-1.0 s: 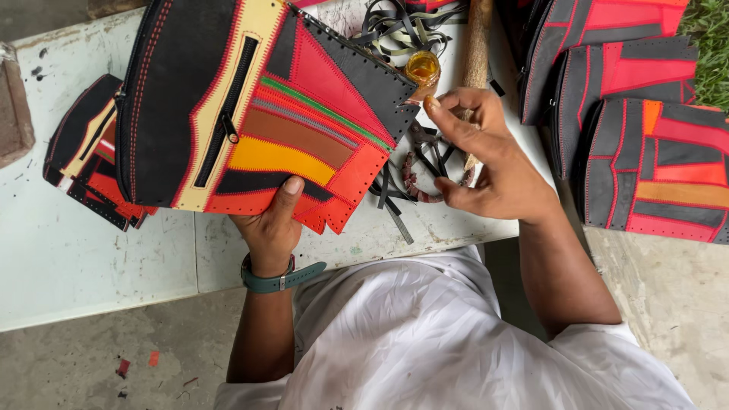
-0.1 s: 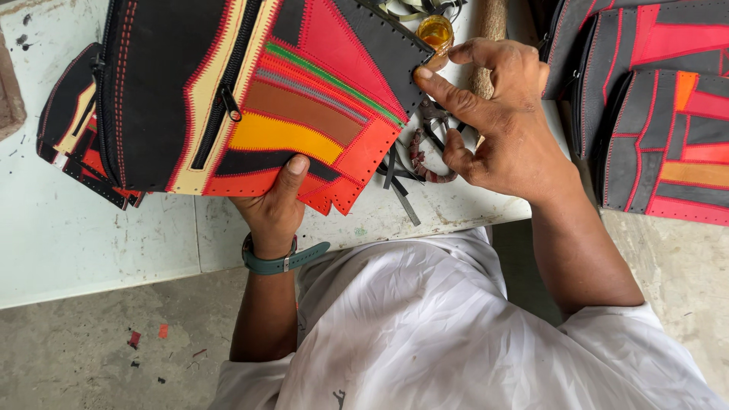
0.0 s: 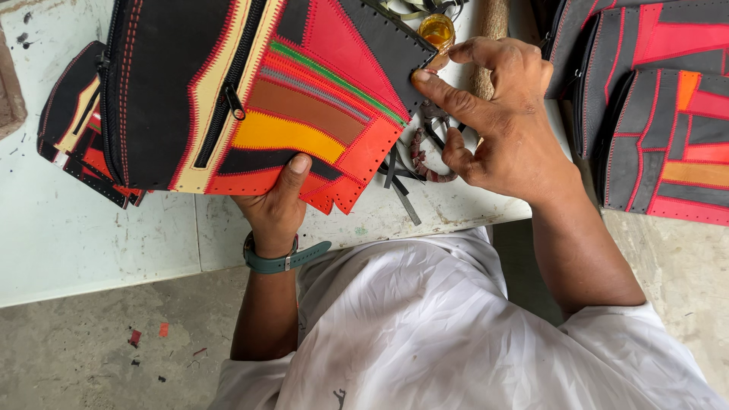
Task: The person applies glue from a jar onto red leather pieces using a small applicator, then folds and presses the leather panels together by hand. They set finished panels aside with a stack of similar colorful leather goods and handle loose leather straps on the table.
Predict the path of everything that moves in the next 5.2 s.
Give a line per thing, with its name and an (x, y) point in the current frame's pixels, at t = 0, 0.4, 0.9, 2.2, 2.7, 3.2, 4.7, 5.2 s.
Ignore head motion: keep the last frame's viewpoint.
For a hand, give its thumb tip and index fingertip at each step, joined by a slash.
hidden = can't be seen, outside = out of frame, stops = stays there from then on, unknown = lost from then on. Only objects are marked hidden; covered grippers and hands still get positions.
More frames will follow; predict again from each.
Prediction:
left hand: (301, 160)/(270, 135) (298, 157)/(269, 129) (284, 154)/(257, 130) (305, 144)/(308, 141) (304, 142)/(309, 141) (284, 142)/(287, 136) (320, 123)/(325, 112) (317, 122)/(312, 101)
right hand: (463, 134)/(421, 87) (469, 125)/(430, 77) (471, 109)/(447, 73) (431, 105)/outside (418, 132)/(387, 51) (460, 84)/(440, 37) (402, 190)/(363, 136) (400, 168)/(364, 128)

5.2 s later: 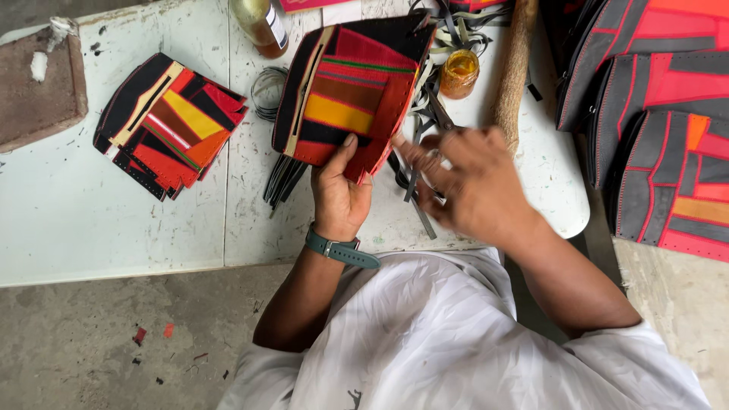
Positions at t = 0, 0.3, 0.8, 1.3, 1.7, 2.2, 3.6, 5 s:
left hand: (348, 139)/(346, 120) (347, 144)/(343, 120) (325, 146)/(317, 122) (332, 142)/(331, 126) (338, 135)/(328, 114) (335, 136)/(317, 112) (321, 155)/(324, 144) (342, 136)/(345, 122)
right hand: (424, 184)/(395, 144) (433, 166)/(408, 122) (464, 94)/(459, 69) (418, 173)/(408, 99) (404, 205)/(377, 158) (410, 204)/(377, 186) (475, 90)/(468, 52) (414, 204)/(380, 158)

